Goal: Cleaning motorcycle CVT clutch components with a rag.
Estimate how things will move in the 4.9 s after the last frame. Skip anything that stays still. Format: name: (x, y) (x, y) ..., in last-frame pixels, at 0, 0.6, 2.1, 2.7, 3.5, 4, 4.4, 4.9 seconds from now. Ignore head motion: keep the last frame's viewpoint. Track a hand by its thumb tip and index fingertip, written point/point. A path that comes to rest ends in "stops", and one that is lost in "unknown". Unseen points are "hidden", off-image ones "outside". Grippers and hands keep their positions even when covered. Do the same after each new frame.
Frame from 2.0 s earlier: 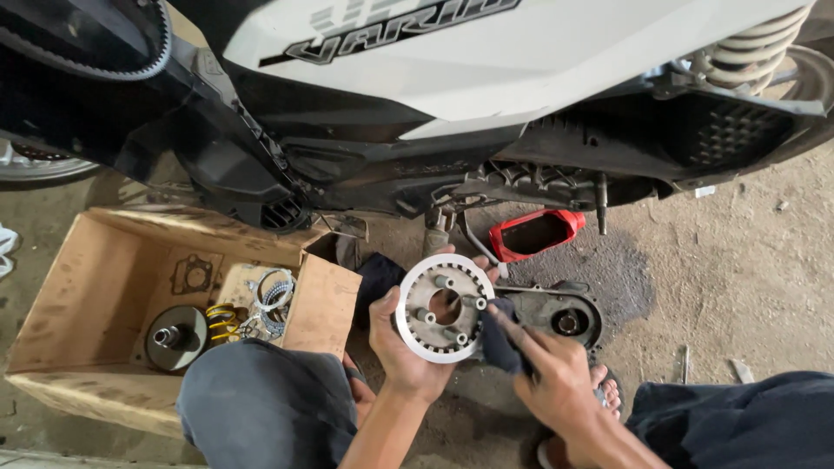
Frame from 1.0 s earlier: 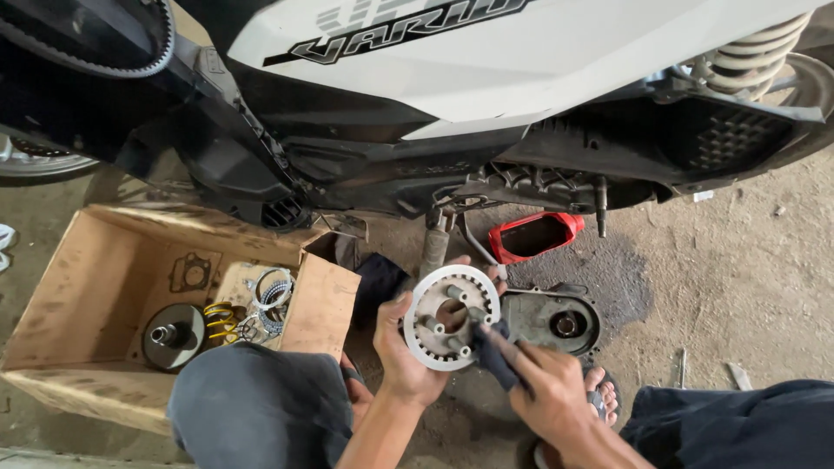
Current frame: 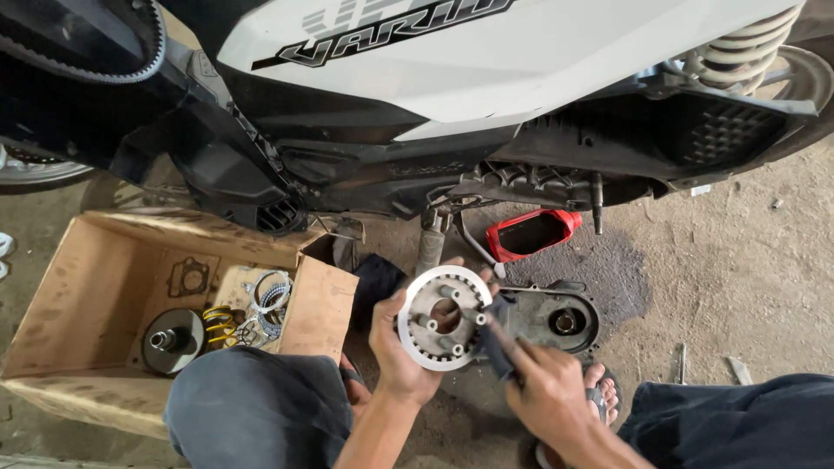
round silver clutch pressure plate: (446, 318) (438, 308) (450, 316) (459, 321) (455, 321) (438, 305) (437, 305) (430, 302)
dark navy rag: (496, 344) (493, 337) (501, 342) (508, 342) (511, 338) (488, 358) stops
left hand: (403, 296)/(460, 261) (394, 285)/(454, 252) (409, 290)/(468, 259) (418, 293)/(477, 267) (409, 290)/(469, 262) (387, 291)/(441, 250) (390, 294)/(441, 249) (383, 292)/(429, 246)
right hand: (511, 366)/(494, 316) (505, 364)/(490, 313) (516, 356)/(500, 304) (515, 348)/(504, 311) (515, 346)/(508, 328) (494, 373)/(480, 326) (479, 392)/(464, 343) (487, 383)/(476, 352)

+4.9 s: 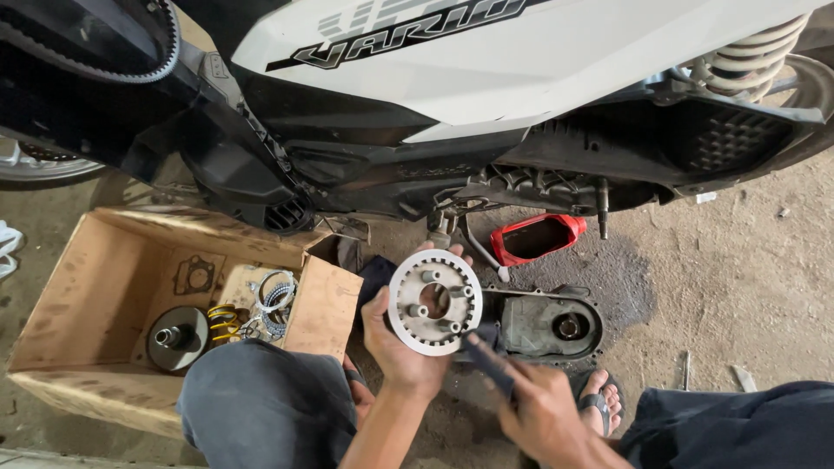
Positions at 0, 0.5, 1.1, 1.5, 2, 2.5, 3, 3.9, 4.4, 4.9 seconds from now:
round silver clutch pressure plate: (435, 302) (449, 309) (456, 315) (450, 312) (460, 309) (480, 318) (452, 304) (443, 307) (438, 306) (433, 305)
dark navy rag: (487, 360) (479, 365) (516, 333) (510, 329) (508, 341) (541, 326) (508, 346) (504, 332) (489, 348) (488, 352)
left hand: (389, 292)/(435, 247) (400, 302)/(447, 252) (407, 298)/(464, 259) (403, 296)/(458, 256) (409, 301)/(455, 251) (437, 282)/(482, 245) (397, 277)/(463, 243) (400, 290)/(441, 247) (394, 300)/(432, 247) (393, 303)/(420, 249)
right hand: (491, 385)/(480, 353) (485, 398)/(461, 351) (520, 344)/(510, 312) (512, 349)/(506, 318) (515, 342)/(510, 305) (541, 339)/(530, 291) (520, 354)/(511, 320) (506, 351)/(510, 352) (496, 364)/(497, 356) (489, 372)/(488, 364)

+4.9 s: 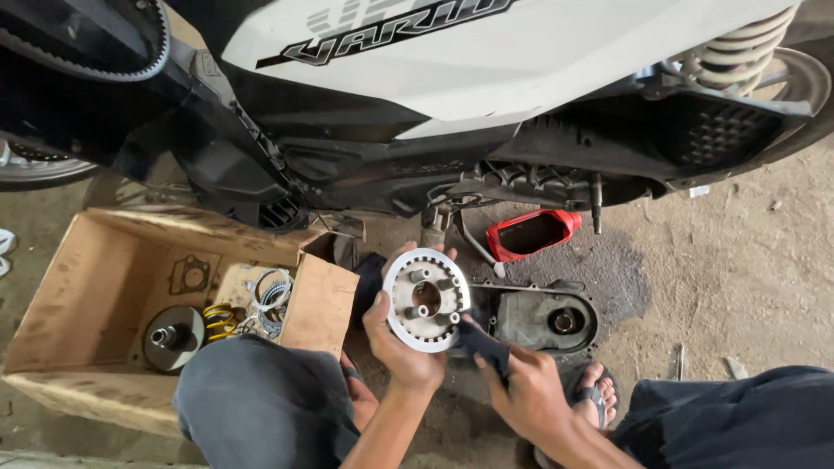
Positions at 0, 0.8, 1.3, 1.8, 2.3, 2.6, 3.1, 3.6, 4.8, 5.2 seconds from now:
round silver clutch pressure plate: (426, 300) (456, 304) (459, 307) (461, 309) (444, 305) (449, 306) (437, 305) (423, 298) (436, 307) (435, 319)
dark navy rag: (482, 347) (471, 357) (472, 362) (478, 363) (467, 364) (461, 363) (462, 363) (479, 368) (485, 369) (472, 372)
left hand: (386, 298)/(413, 244) (405, 290)/(443, 250) (419, 297)/(456, 254) (414, 282)/(473, 250) (405, 286)/(448, 248) (409, 292)/(451, 253) (395, 289)/(432, 249) (375, 283)/(418, 240) (390, 298)/(433, 245) (391, 310)/(430, 266)
right hand: (483, 366)/(482, 358) (469, 394)/(445, 359) (468, 395)/(437, 354) (482, 399)/(445, 355) (488, 406)/(445, 355) (481, 400)/(440, 350) (482, 403)/(440, 351) (502, 388)/(465, 330) (521, 387)/(503, 358) (482, 412)/(463, 372)

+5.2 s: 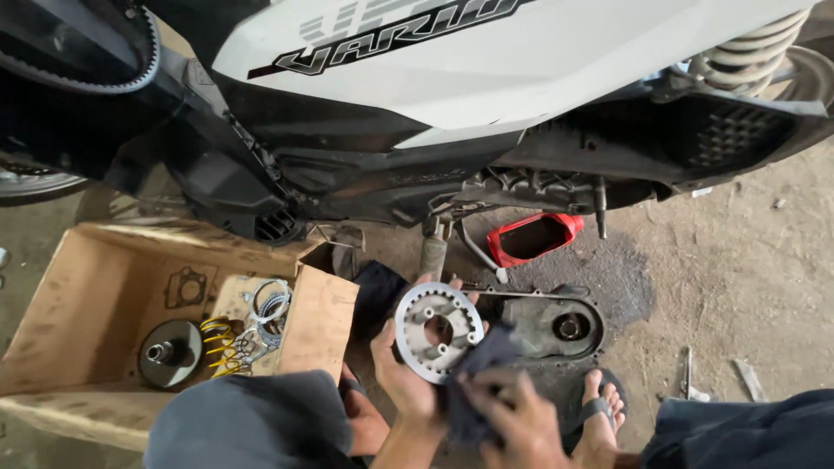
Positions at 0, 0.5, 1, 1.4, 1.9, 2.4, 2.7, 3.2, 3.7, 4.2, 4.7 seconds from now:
round silver clutch pressure plate: (438, 331) (436, 329) (460, 330) (467, 334) (494, 339) (468, 334) (480, 331) (484, 340) (493, 333) (459, 326) (476, 331)
dark navy rag: (476, 384) (480, 369) (521, 347) (509, 376) (512, 403) (490, 363) (482, 396) (498, 380) (496, 425) (533, 345) (500, 356)
left hand: (393, 323)/(432, 276) (389, 325)/(425, 274) (423, 310)/(460, 269) (442, 318)/(473, 277) (501, 366)/(511, 298) (448, 315)/(481, 283) (481, 338)/(502, 294) (474, 328)/(510, 291) (487, 340)/(517, 291) (422, 306)/(464, 263) (451, 317)/(483, 273)
right hand: (486, 425)/(467, 385) (496, 424)/(465, 361) (540, 335)/(496, 322) (505, 369)/(504, 351) (504, 354)/(507, 350) (503, 378)/(495, 354) (494, 378)/(488, 345) (499, 378)/(505, 361) (514, 357)/(507, 370) (555, 323)/(545, 304) (504, 365)/(499, 342)

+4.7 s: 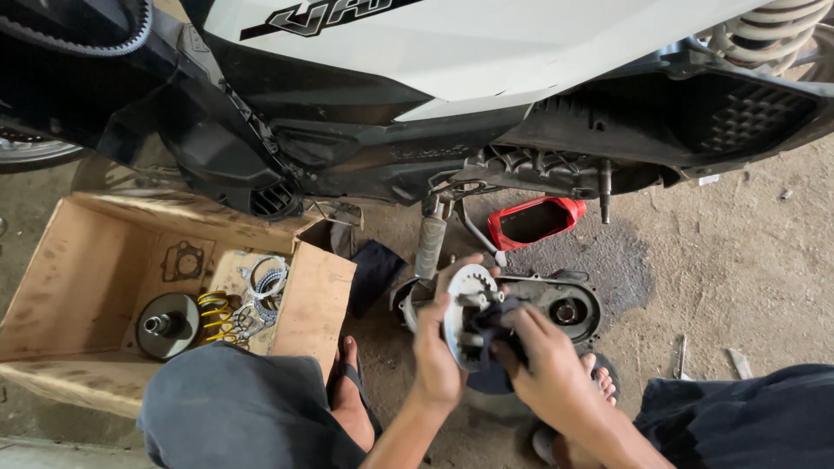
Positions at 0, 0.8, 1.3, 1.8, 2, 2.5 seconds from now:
round silver clutch pressure plate: (472, 317) (482, 335) (471, 327) (493, 336) (480, 324) (462, 315)
dark navy rag: (495, 343) (506, 341) (534, 335) (497, 399) (517, 348) (494, 363)
left hand: (446, 301)/(480, 258) (460, 294)/(501, 301) (446, 293)/(481, 292) (479, 313)/(513, 295) (464, 303)/(498, 275) (429, 287)/(470, 261)
right hand: (499, 352)/(494, 328) (521, 355)/(514, 333) (547, 321)/(547, 295) (513, 339)/(514, 340) (533, 309)/(540, 316) (503, 338)/(504, 323)

